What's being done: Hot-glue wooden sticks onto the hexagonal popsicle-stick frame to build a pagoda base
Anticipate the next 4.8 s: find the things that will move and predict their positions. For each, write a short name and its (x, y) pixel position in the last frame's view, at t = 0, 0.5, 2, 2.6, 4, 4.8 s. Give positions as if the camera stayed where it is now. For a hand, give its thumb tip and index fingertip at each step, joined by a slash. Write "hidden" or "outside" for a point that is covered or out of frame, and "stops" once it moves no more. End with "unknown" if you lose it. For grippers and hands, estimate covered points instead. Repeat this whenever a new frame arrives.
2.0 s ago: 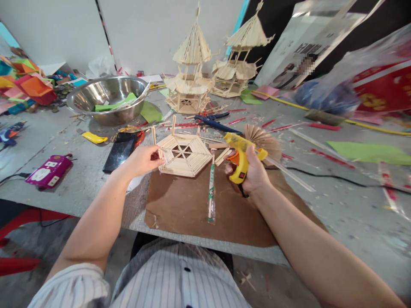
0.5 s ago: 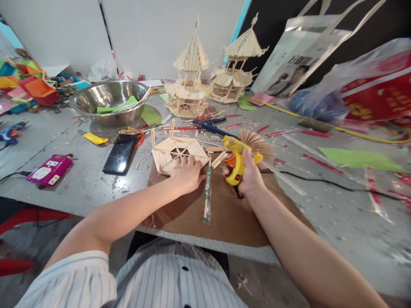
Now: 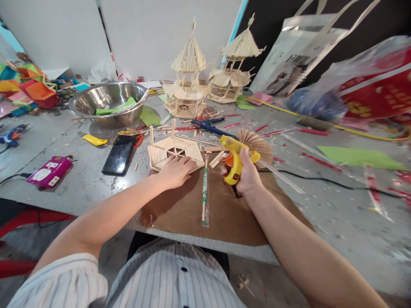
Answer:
yellow hot glue gun: (236, 153) (237, 153) (266, 144) (263, 145) (223, 163) (222, 164)
short wooden stick: hidden hidden hidden (225, 162) (171, 153) (170, 157)
left hand: (189, 176)/(195, 166) (172, 175)/(190, 166) (224, 166)/(225, 164) (216, 168)/(216, 169) (179, 160)/(175, 159) (173, 151)/(167, 156)
right hand: (246, 148)/(228, 158) (246, 147)/(228, 157) (282, 137)/(256, 146) (277, 138)/(253, 147) (218, 167)/(212, 168) (217, 168)/(211, 169)

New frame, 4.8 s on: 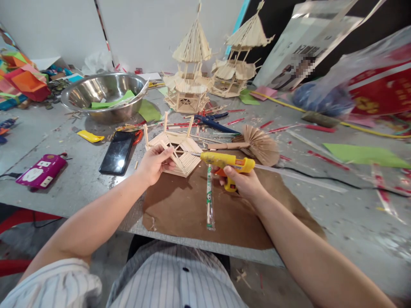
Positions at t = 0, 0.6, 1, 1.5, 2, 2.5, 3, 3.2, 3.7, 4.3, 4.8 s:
yellow hot glue gun: (229, 163) (228, 163) (228, 163) (228, 163) (228, 163) (227, 164) (227, 167) (227, 170) stops
left hand: (176, 148)/(169, 155) (172, 146)/(170, 153) (177, 150)/(170, 154) (176, 159)/(181, 149) (178, 155)/(173, 138) (175, 152)/(174, 152) (171, 150)/(172, 153) stops
right hand: (224, 168)/(216, 168) (224, 169)/(216, 169) (223, 168)/(215, 169) (222, 168)/(215, 168) (223, 169)/(215, 169) (221, 169)/(215, 170) (220, 174)/(214, 175) (219, 177)/(215, 176) (215, 182)/(214, 180) stops

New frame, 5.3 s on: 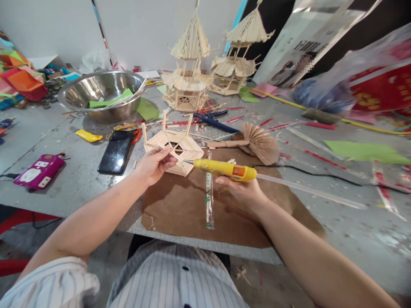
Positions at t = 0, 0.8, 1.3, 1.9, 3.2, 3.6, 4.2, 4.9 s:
yellow hot glue gun: (227, 170) (227, 172) (229, 168) (196, 161) (179, 157) (183, 156) (188, 153) (220, 162)
short wooden stick: (176, 157) (176, 156) (174, 155) (149, 141) (148, 141) (148, 141) (152, 150) (154, 153)
left hand: (168, 149)/(172, 150) (168, 149)/(172, 150) (168, 146)/(171, 147) (153, 144)/(150, 140) (149, 147)/(151, 146) (150, 147)/(152, 146) (152, 152)/(153, 152) (155, 155)/(154, 155)
right hand: (213, 179)/(213, 176) (214, 182)/(214, 180) (215, 177)/(214, 172) (188, 168)/(191, 172) (172, 165)/(176, 165) unknown

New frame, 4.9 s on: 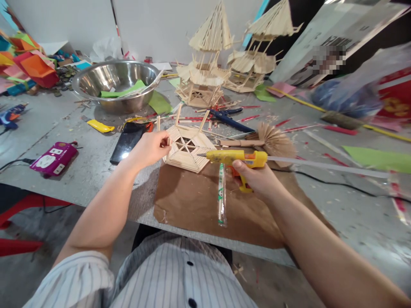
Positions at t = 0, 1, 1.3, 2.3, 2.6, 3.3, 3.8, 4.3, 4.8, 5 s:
yellow hot glue gun: (239, 159) (243, 159) (244, 159) (253, 157) (256, 155) (272, 148) (270, 149) stops
right hand: (232, 160)/(233, 172) (236, 160)/(235, 170) (239, 160)/(236, 170) (249, 154)/(241, 162) (254, 150)/(245, 160) (302, 137)/(264, 150) (296, 141)/(260, 151) stops

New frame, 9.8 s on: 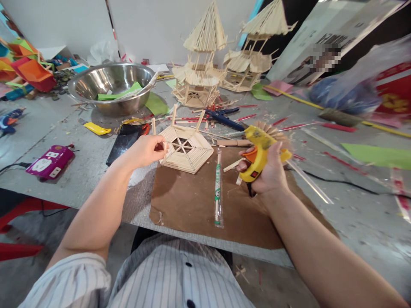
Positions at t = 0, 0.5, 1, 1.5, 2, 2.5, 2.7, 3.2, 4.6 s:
right hand: (287, 142)/(251, 154) (287, 142)/(251, 153) (286, 141)/(250, 153) (283, 141)/(250, 153) (282, 141)/(250, 153) (283, 142)/(250, 153) (283, 143)/(249, 153) (280, 141)/(250, 153) (254, 149)/(258, 157)

